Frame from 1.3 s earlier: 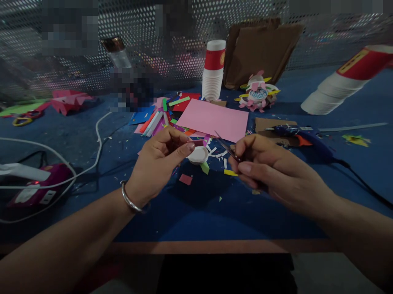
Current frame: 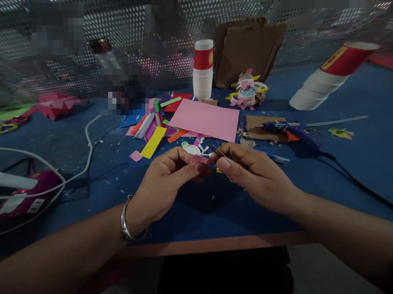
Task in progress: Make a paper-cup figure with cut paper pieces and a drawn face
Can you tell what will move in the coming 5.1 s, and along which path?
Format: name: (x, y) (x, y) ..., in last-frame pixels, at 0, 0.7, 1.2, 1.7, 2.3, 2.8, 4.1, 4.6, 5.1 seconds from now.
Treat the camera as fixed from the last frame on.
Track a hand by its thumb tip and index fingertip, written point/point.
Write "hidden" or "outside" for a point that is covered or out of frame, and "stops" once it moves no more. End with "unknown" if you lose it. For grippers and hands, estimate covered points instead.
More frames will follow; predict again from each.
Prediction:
small dark scissors: (219, 153) (212, 170) (211, 170) (211, 170) (212, 168) (213, 169) (213, 170) (212, 172) (213, 166)
small pink paper piece: (200, 161) (205, 166) (205, 166) (205, 167) (206, 166) (206, 167) (207, 170) (207, 169) (217, 179)
left hand: (207, 164)/(198, 167) (211, 175)/(198, 173) (213, 174)/(199, 173) (214, 174)/(200, 174) (210, 169)/(202, 174) (211, 170)/(203, 175) (213, 174)/(203, 178) (215, 173)/(204, 178) (221, 176)/(209, 181)
right hand: (214, 159)/(214, 169) (209, 174)/(219, 184) (210, 173)/(223, 186) (211, 173)/(226, 188) (210, 170)/(225, 186) (210, 171)/(224, 187) (209, 175)/(220, 189) (209, 175)/(214, 188) (210, 166)/(224, 184)

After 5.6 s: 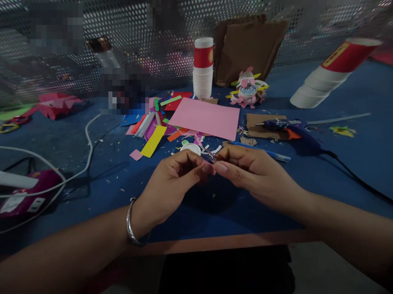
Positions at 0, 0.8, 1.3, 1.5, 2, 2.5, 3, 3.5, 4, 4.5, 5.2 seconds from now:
small dark scissors: (213, 161) (213, 157) (210, 162) (214, 159) (229, 160) (229, 160) (213, 161) (213, 167) (213, 165) (221, 150) (227, 157)
small pink paper piece: (208, 166) (199, 158) (201, 161) (202, 160) (206, 167) (209, 167) (205, 164) (208, 167) (209, 166) (215, 162) (209, 169)
left hand: (215, 166)/(207, 170) (206, 155)/(202, 161) (209, 162)/(208, 166) (209, 160)/(206, 165) (213, 168)/(210, 164) (214, 170)/(207, 167) (208, 161)/(199, 162) (214, 170)/(206, 166) (215, 167)/(207, 170) (214, 176)/(215, 179) (217, 171)/(207, 173)
right hand: (207, 168)/(220, 175) (212, 162)/(218, 179) (208, 167)/(217, 181) (212, 159)/(223, 177) (208, 166)/(218, 173) (205, 167)/(218, 173) (210, 164)/(219, 178) (210, 172)/(222, 183) (210, 169)/(222, 185) (213, 159)/(224, 173) (205, 170)/(218, 174)

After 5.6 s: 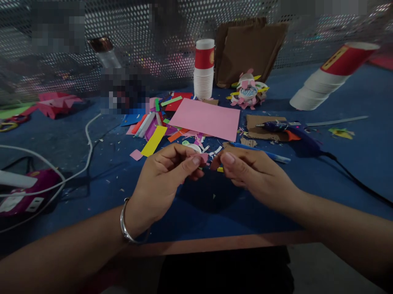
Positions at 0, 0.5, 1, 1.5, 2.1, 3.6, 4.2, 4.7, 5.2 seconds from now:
small dark scissors: (217, 157) (214, 162) (217, 166) (224, 147) (223, 150) (216, 156) (214, 164) (216, 153) (230, 151)
small pink paper piece: (203, 158) (208, 162) (214, 168) (209, 192) (206, 187) stops
small pink paper piece: hidden hidden hidden hidden (179, 179) (202, 157) (205, 162) (209, 165) (216, 171)
left hand: (204, 157)/(201, 159) (214, 168)/(211, 170) (216, 168)/(211, 169) (208, 190)/(212, 195) (176, 179)/(180, 175) (208, 158)/(202, 157) (215, 167)/(207, 165) (215, 167)/(207, 166) (212, 175)/(218, 175)
right hand: (219, 154)/(224, 177) (212, 165)/(225, 184) (214, 167)/(230, 187) (222, 144)/(227, 169) (219, 152)/(227, 173) (218, 155)/(214, 176) (212, 162)/(228, 185) (218, 150)/(225, 176) (213, 169)/(224, 174)

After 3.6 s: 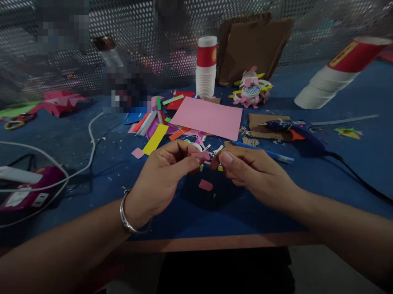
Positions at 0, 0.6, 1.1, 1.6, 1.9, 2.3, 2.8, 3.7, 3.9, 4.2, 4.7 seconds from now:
small dark scissors: (217, 155) (214, 163) (216, 151) (230, 150) (229, 154) (218, 152) (216, 160) (219, 151) (226, 142) (226, 144) (220, 155)
small pink paper piece: (202, 156) (205, 161) (209, 164) (216, 170) (210, 166) (204, 155) (209, 160) (208, 163) (206, 164) (203, 167) (204, 183)
left hand: (208, 156)/(202, 155) (215, 166)/(207, 164) (215, 166)/(207, 165) (212, 174)/(218, 174) (222, 168)/(209, 167) (210, 156)/(201, 158) (215, 163)/(207, 163) (219, 167)/(205, 165) (213, 166)/(201, 162) (208, 170)/(198, 165) (204, 188)/(210, 188)
right hand: (218, 154)/(214, 175) (212, 161)/(228, 184) (218, 149)/(226, 175) (213, 168)/(224, 173) (209, 165)/(219, 172) (219, 147)/(217, 172) (214, 155)/(225, 179) (219, 145)/(227, 173) (226, 140)/(229, 165) (225, 145)/(232, 165) (215, 159)/(226, 173)

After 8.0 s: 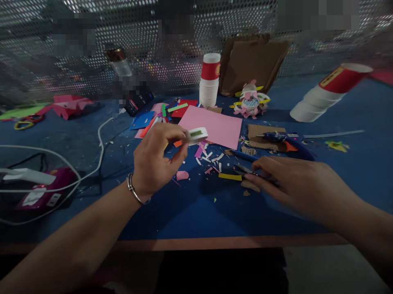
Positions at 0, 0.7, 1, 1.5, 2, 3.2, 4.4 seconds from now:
white cup base with green paper pieces: (196, 136) (174, 133) (173, 132) (171, 136) (185, 145) (202, 166) (200, 167)
blue hot glue gun: (289, 142) (289, 142) (289, 142) (289, 142) (293, 141) (254, 139) (253, 139)
left hand: (187, 144)/(185, 135) (172, 132)/(166, 132) (172, 132)/(166, 131) (168, 129)/(167, 132) (182, 143)/(181, 138) (197, 162)/(199, 161) (195, 162)/(197, 162)
right hand: (250, 176)/(258, 176) (189, 183)/(188, 178) (185, 176)/(186, 173) (226, 160)/(224, 153) (284, 148)/(301, 141) (264, 152)/(269, 143) (261, 150)/(279, 157)

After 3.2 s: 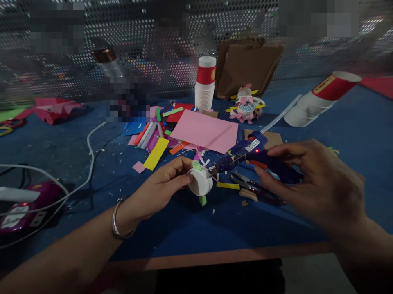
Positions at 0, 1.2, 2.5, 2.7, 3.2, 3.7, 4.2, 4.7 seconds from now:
white cup base with green paper pieces: (200, 181) (198, 182) (197, 173) (197, 172) (197, 172) (196, 171) (198, 175) (184, 159)
blue hot glue gun: (252, 153) (251, 152) (256, 150) (257, 150) (256, 151) (257, 150) (256, 150) (288, 147)
left hand: (195, 176)/(196, 174) (192, 175)/(194, 175) (193, 169)/(189, 166) (193, 169)/(189, 167) (194, 170)/(189, 167) (193, 170)/(186, 167) (194, 172)/(186, 170) (177, 160)/(176, 155)
right hand: (262, 166)/(267, 157) (259, 164)/(278, 173) (265, 165)/(283, 172) (264, 167)/(282, 174) (265, 166)/(283, 178) (266, 168)/(284, 180) (265, 165)/(283, 176) (289, 155)/(311, 158)

